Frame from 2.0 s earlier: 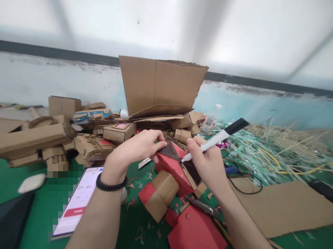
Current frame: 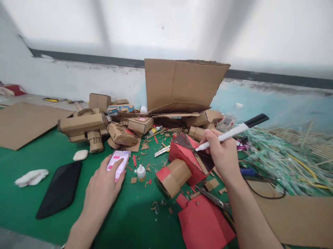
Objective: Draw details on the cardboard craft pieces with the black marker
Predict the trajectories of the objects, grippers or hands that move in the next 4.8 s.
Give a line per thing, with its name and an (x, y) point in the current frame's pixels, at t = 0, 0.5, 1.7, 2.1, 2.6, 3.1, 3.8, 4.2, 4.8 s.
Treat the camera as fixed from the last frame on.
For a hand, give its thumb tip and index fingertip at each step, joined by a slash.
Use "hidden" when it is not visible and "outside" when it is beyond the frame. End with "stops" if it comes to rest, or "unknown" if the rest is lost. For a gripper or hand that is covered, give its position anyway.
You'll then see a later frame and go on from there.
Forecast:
white marker with black cap: (232, 133) (231, 133) (237, 142) (237, 142) (233, 129) (239, 134) (239, 135) (238, 135) (240, 138)
red cardboard model with brown cylinder: (185, 162) (185, 162) (198, 161) (194, 172) (196, 158) stops
left hand: (120, 169)/(119, 161) (118, 166)/(118, 159) (202, 167)/(192, 145) (209, 162)/(195, 138) (207, 160)/(194, 138) (205, 166)/(194, 136) (205, 168)/(193, 136) (205, 167)/(194, 138) (205, 167)/(195, 140)
right hand: (205, 130)/(204, 148) (205, 131)/(203, 148) (215, 131)/(207, 144) (214, 132)/(206, 146) (205, 123)/(204, 139) (209, 129)/(205, 144) (207, 130)/(204, 144) stops

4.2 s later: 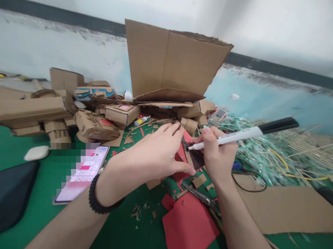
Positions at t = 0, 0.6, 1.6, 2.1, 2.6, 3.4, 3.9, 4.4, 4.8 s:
white marker with black cap: (241, 136) (243, 140) (247, 166) (247, 162) (249, 151) (258, 140) (246, 138) stops
red cardboard model with brown cylinder: (185, 159) (185, 158) (183, 157) (183, 158) (183, 158) (187, 152) stops
left hand: (196, 171)/(185, 134) (196, 171)/(186, 137) (197, 172)/(186, 139) (197, 171)/(186, 138) (196, 173)/(184, 137) (204, 170)/(190, 130) (202, 170)/(189, 132) stops
right hand: (202, 127)/(196, 145) (201, 127)/(198, 144) (194, 138)/(195, 151) (195, 138)/(194, 150) (204, 137)/(196, 151) (210, 126)/(208, 143) (202, 129)/(203, 146) (201, 127)/(201, 145) (203, 129)/(204, 147)

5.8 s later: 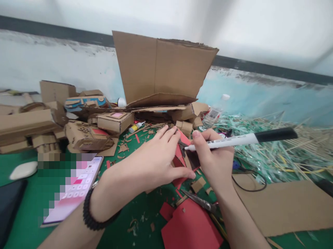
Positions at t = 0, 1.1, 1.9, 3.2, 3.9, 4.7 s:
white marker with black cap: (239, 141) (237, 138) (235, 137) (232, 141) (227, 141) (233, 144)
red cardboard model with brown cylinder: (181, 160) (181, 161) (181, 161) (173, 172) (173, 172) (178, 167)
left hand: (194, 177)/(180, 133) (192, 177)/(179, 134) (193, 176)/(179, 135) (73, 223)/(72, 203) (68, 222)/(42, 200) (191, 182)/(186, 145)

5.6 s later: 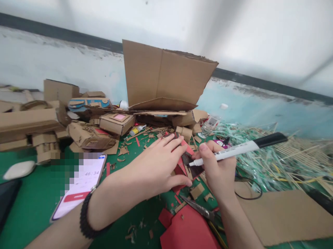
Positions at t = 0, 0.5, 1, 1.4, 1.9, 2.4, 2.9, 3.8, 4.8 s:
white marker with black cap: (237, 151) (235, 150) (235, 150) (237, 149) (236, 150) (242, 151) (245, 153) (235, 153) (231, 154)
right hand: (200, 145)/(198, 162) (198, 145)/(199, 164) (197, 148)/(200, 169) (200, 147)/(200, 167) (197, 149)/(200, 169) (198, 147)/(200, 164) (198, 145)/(201, 162) (197, 146)/(198, 163) (192, 148)/(196, 165)

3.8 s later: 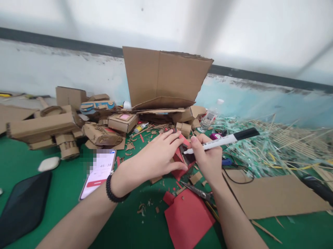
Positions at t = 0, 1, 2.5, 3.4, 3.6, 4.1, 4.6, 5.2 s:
right hand: (190, 138)/(192, 152) (187, 140)/(191, 154) (189, 142)/(191, 155) (189, 143)/(191, 155) (189, 143)/(191, 156) (188, 143)/(191, 156) (189, 143)/(191, 156) (190, 144)/(193, 159)

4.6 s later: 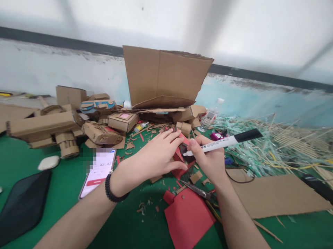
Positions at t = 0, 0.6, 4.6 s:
white marker with black cap: (223, 144) (221, 141) (238, 149)
left hand: (187, 170)/(184, 141) (187, 171)/(184, 142) (142, 95)/(160, 113)
right hand: (189, 141)/(191, 155) (190, 142)/(193, 157) (202, 136)/(195, 142)

